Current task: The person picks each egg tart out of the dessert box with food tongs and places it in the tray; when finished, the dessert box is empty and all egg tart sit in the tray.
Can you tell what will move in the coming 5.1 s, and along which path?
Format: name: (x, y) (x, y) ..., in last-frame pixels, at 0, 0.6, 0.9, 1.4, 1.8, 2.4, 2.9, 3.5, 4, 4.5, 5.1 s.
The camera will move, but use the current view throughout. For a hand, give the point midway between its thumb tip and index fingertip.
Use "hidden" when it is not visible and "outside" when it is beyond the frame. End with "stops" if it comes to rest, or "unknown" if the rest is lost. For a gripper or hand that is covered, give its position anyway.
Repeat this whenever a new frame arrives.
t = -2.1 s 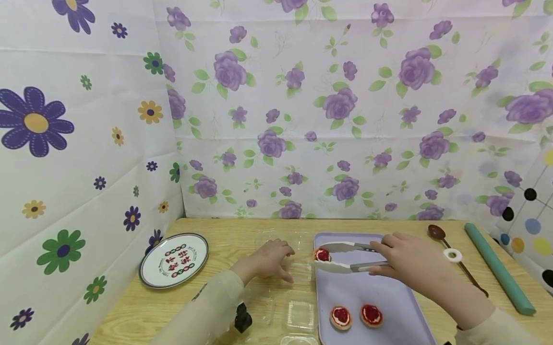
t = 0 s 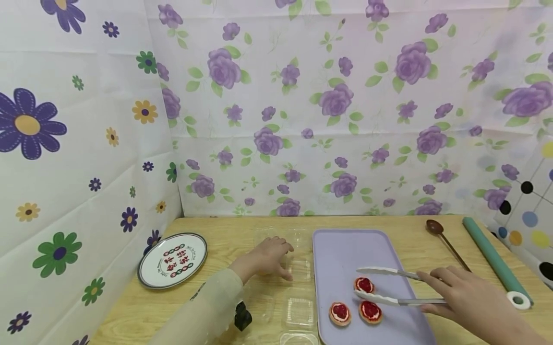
white-tipped metal food tongs: (420, 289) (417, 270) (398, 258) (359, 246) (330, 248) (305, 251) (290, 254) (282, 254) (281, 255) (283, 253) (305, 248)
egg tart with red topping: hidden (263, 268) (263, 268) (263, 268) (263, 268) (263, 268) (263, 268) (263, 265) (264, 265) (263, 263) (269, 253)
left hand: (290, 262) (275, 252) (260, 256) (252, 261) stops
right hand: (410, 290) (407, 272) (389, 259) (351, 246) (327, 246) (304, 250) (291, 257) (283, 256) (283, 256) (285, 256) (303, 251)

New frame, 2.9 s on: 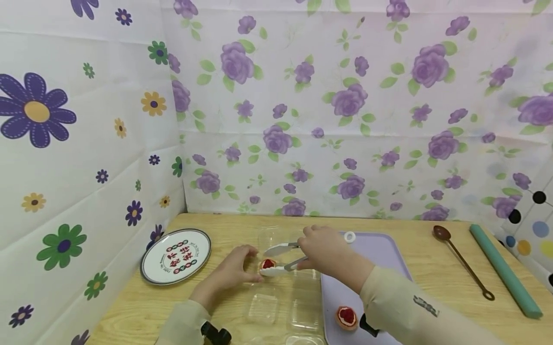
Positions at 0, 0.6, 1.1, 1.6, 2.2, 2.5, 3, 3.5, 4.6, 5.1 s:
white-tipped metal food tongs: (299, 255) (290, 255) (289, 256) (291, 254) (316, 250) (336, 251) (370, 270) (390, 289) (395, 301) (400, 299)
egg tart with red topping: (269, 265) (269, 265) (270, 265) (269, 263) (277, 253) (289, 249) (317, 260) (336, 277) (342, 290) (343, 291)
right hand: (299, 258) (292, 258) (292, 257) (293, 257) (313, 253) (330, 254) (362, 274) (380, 291) (387, 304) (390, 301)

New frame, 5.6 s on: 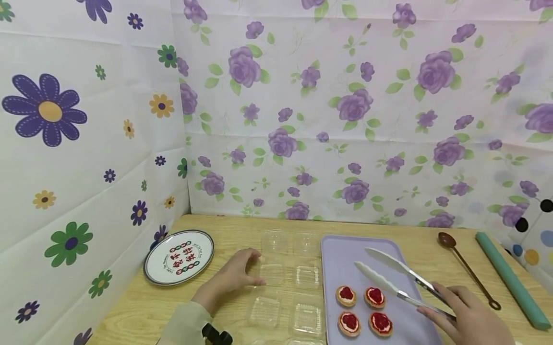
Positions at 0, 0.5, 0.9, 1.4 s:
white-tipped metal food tongs: (418, 291) (439, 285) (457, 291) hidden
right hand: (417, 295) (442, 288) (461, 295) unknown

